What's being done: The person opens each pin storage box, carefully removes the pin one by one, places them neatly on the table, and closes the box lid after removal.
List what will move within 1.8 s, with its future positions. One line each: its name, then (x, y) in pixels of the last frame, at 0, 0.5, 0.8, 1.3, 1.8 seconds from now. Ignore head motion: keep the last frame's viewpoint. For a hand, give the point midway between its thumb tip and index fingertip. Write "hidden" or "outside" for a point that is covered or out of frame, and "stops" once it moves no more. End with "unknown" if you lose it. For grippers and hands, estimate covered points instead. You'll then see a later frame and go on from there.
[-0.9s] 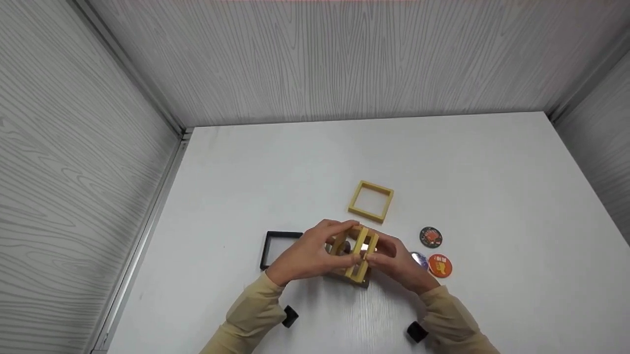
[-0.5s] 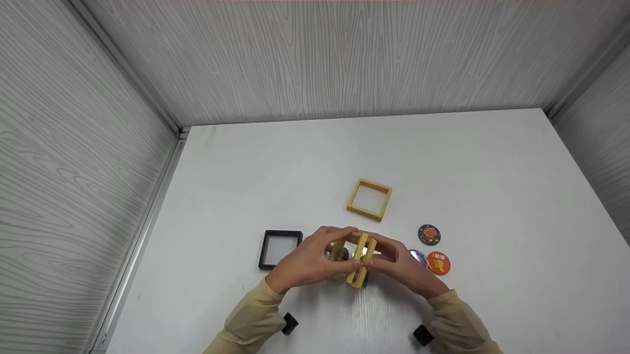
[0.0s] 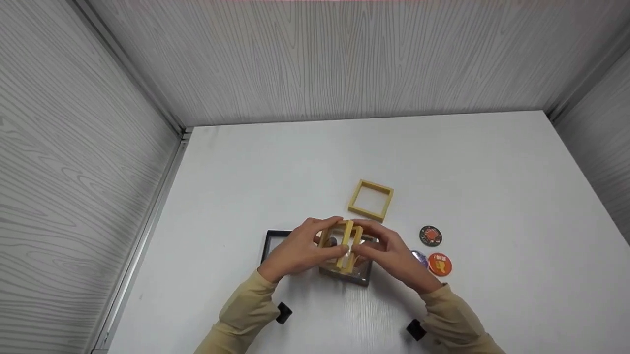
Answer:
yellow hinged pin storage box: (345, 247) (325, 225) (317, 214) (311, 207) (306, 205)
left hand: (340, 228) (327, 208) (318, 197) (312, 189) (306, 187)
right hand: (348, 228) (325, 217) (314, 214) (303, 209) (300, 210)

